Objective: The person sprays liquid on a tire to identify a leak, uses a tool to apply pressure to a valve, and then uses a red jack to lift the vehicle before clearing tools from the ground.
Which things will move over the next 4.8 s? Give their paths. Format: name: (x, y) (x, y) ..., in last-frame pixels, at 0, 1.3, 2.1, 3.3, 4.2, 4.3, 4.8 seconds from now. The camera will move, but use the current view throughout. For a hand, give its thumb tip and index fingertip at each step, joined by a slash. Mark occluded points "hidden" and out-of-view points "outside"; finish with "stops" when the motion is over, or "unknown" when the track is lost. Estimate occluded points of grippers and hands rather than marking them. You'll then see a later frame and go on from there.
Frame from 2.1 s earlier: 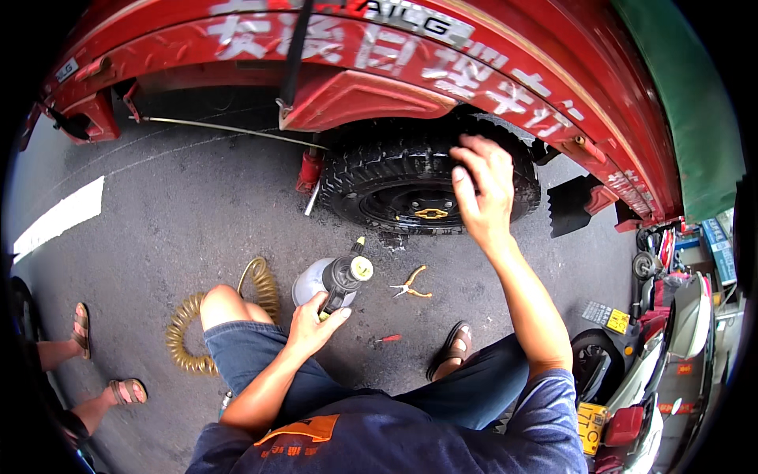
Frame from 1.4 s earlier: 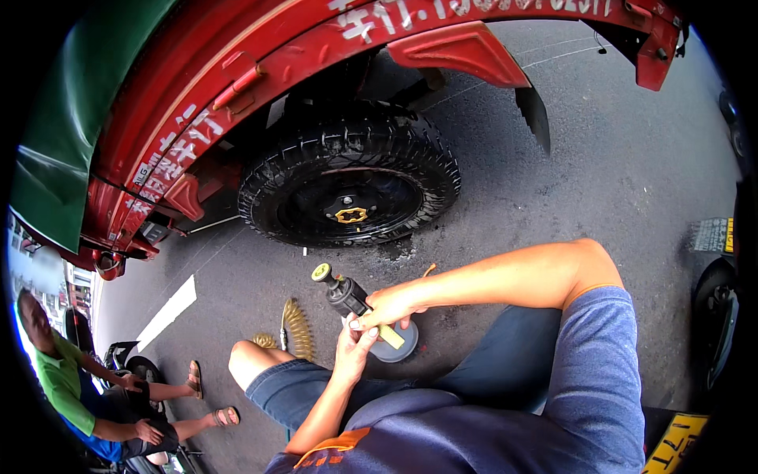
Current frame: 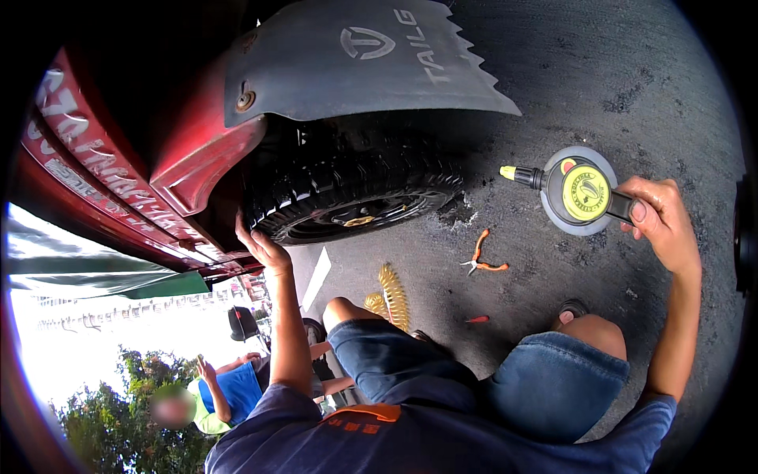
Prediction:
pump spray bottle with black and yellow top: (580, 191) (573, 191) (552, 196) (557, 195) (576, 192) (583, 191) (574, 192)
left hand: (254, 232)/(240, 210) (312, 162)/(288, 142) (231, 216)/(242, 202) (276, 229)/(287, 218) (243, 232)/(244, 212) (244, 233)/(245, 215) (286, 243)/(302, 238)
right hand: (633, 204)/(621, 208) (617, 203)/(619, 216) (593, 214)/(595, 207) (593, 200)/(603, 211) (627, 202)/(622, 210) (641, 202)/(632, 208) (626, 198)/(622, 209)

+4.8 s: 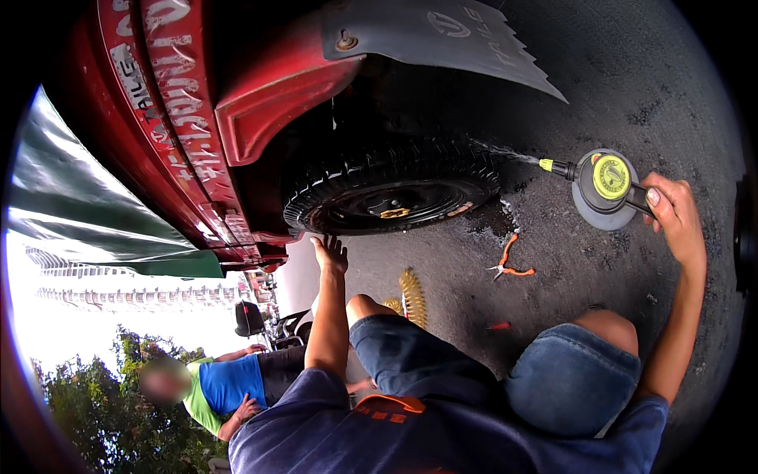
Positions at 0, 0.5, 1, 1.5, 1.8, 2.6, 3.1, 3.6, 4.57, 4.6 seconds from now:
pump spray bottle with black and yellow top: (605, 187) (607, 188) (599, 187) (596, 188) (602, 187) (597, 188) (602, 190) (612, 192) (546, 211) (544, 211)
black wheel with tire and yellow hub: (392, 193) (377, 198) (385, 196) (393, 194) (384, 192) (385, 195) (390, 190) (391, 194) (356, 232) (354, 235)
left hand: (310, 235)/(325, 233) (287, 183)/(284, 170) (276, 219)/(285, 204) (308, 231)/(319, 225) (275, 210)/(281, 206) (269, 203)/(278, 195) (279, 207)/(291, 196) (281, 205)/(292, 195) (285, 200)/(291, 182) (284, 201)/(291, 182)
right hand: (651, 189)/(647, 205) (658, 189)/(652, 201) (647, 186)/(643, 199) (639, 184)/(638, 199) (643, 185)/(641, 198) (641, 188)/(640, 201) (643, 188)/(641, 202) (654, 199)/(648, 217) (555, 211)/(573, 215) (550, 210)/(570, 214)

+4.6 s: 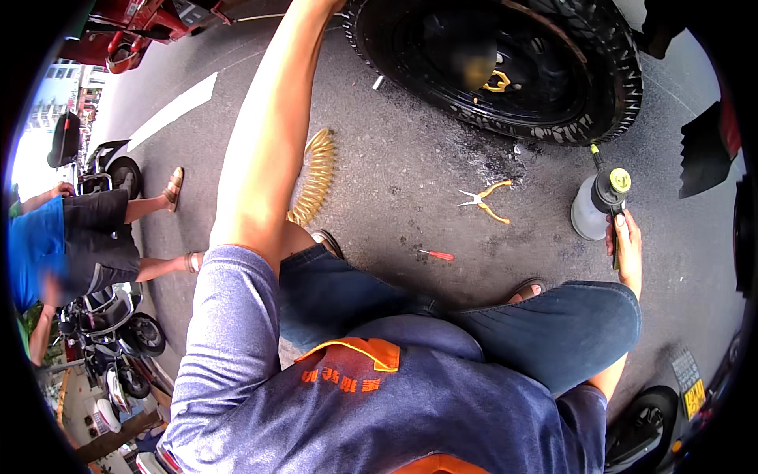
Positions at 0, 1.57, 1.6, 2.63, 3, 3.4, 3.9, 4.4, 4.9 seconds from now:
pump spray bottle with black and yellow top: (598, 204) (453, 162) (454, 165) (507, 230) (504, 224) (518, 212) (530, 149) (575, 228) (537, 233)
black wheel with tire and yellow hub: (495, 68) (498, 53) (498, 54) (488, 59) (496, 50) stops
left hand: outside outside outside outside (418, 4)/outside (421, 6)/outside (418, 3)/outside (422, 1)/outside (427, 3)/outside
right hand: (618, 213)/(608, 219) (500, 137)/(483, 164) (503, 139)/(484, 166) (554, 213)/(534, 233) (542, 201)/(526, 223) (559, 199)/(540, 222) (613, 187)/(571, 194) (632, 240)/(603, 247) (593, 223)/(570, 241)

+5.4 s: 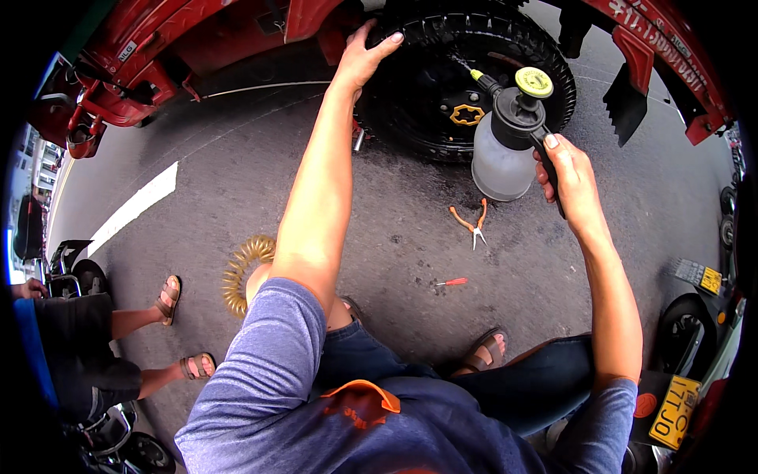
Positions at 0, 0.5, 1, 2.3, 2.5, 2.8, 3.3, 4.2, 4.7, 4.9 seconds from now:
pump spray bottle with black and yellow top: (509, 145) (503, 218) (546, 219) (507, 254) (508, 251) (514, 251) (534, 237) (588, 237) stops
orange-handled pliers: (473, 225) (473, 225) (473, 225) (473, 225) (473, 225) (473, 225) (473, 225) (463, 252) (452, 329) (452, 329)
left hand: (401, 40)/(373, 20) (404, 34)/(373, 17) (406, 32)/(379, 19) (454, 184)/(460, 198) (453, 189)/(457, 192) (460, 179)/(467, 188) (476, 192)/(476, 210) (460, 261)/(459, 255) (425, 251)/(432, 235) (348, 156)/(346, 141)
right hand: (550, 135)/(539, 162) (520, 184)/(521, 210) (568, 200)/(563, 220) (529, 237)/(529, 251) (530, 238)/(530, 249) (537, 239)/(536, 250) (568, 215)/(560, 236) (636, 214)/(639, 209) (584, 175)/(587, 161) (586, 177)/(587, 161)

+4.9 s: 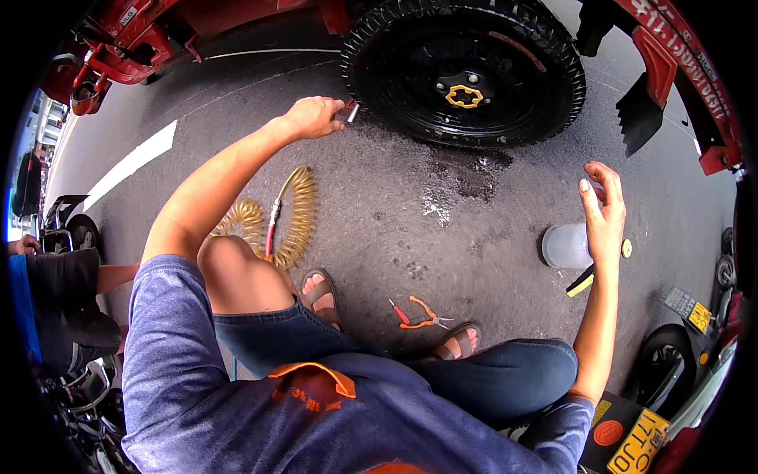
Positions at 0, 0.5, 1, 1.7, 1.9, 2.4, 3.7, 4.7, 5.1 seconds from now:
metal jack handle tube: (353, 113) (353, 113) (359, 98) (331, 117) stops
left hand: (339, 127)/(339, 112) (342, 164)/(343, 165) (377, 104)/(374, 108) (353, 125)/(348, 126) (355, 128)/(350, 128) (356, 134)/(351, 133) (357, 126)/(355, 134) (358, 120)/(365, 137) (361, 122)/(363, 136)
right hand: (584, 182)/(588, 166) (477, 24)/outside (467, 27)/outside unknown

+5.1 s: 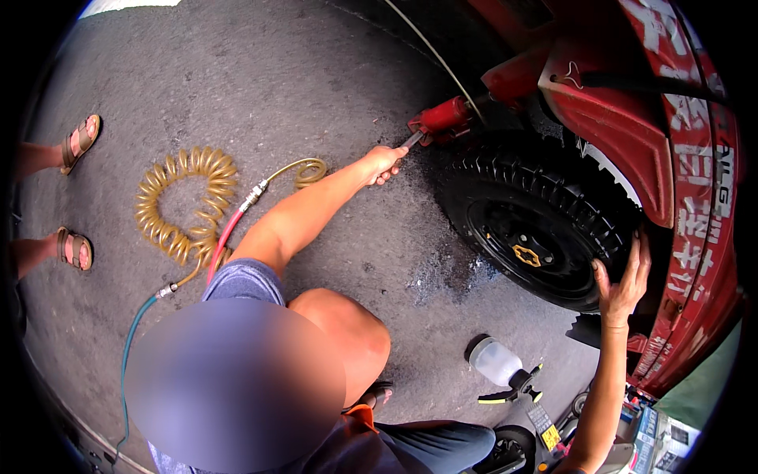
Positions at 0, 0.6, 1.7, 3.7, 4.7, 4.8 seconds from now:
metal jack handle tube: (405, 145) (419, 145) (396, 211) (454, 377) (431, 296) (437, 292)
red bottle jack: (442, 120) (442, 120) (442, 120) (338, 241) (384, 277) (386, 276)
left hand: (406, 147)/(398, 164) (414, 143)/(402, 158) (393, 203)/(384, 211) (331, 260)/(339, 222) (395, 288)/(388, 271) (395, 290)/(389, 272)
right hand: (597, 257)/(636, 230) (599, 261)/(633, 233) (609, 235)/(637, 206) (596, 261)/(625, 252) (447, 288)/(443, 289) (454, 284)/(449, 286)

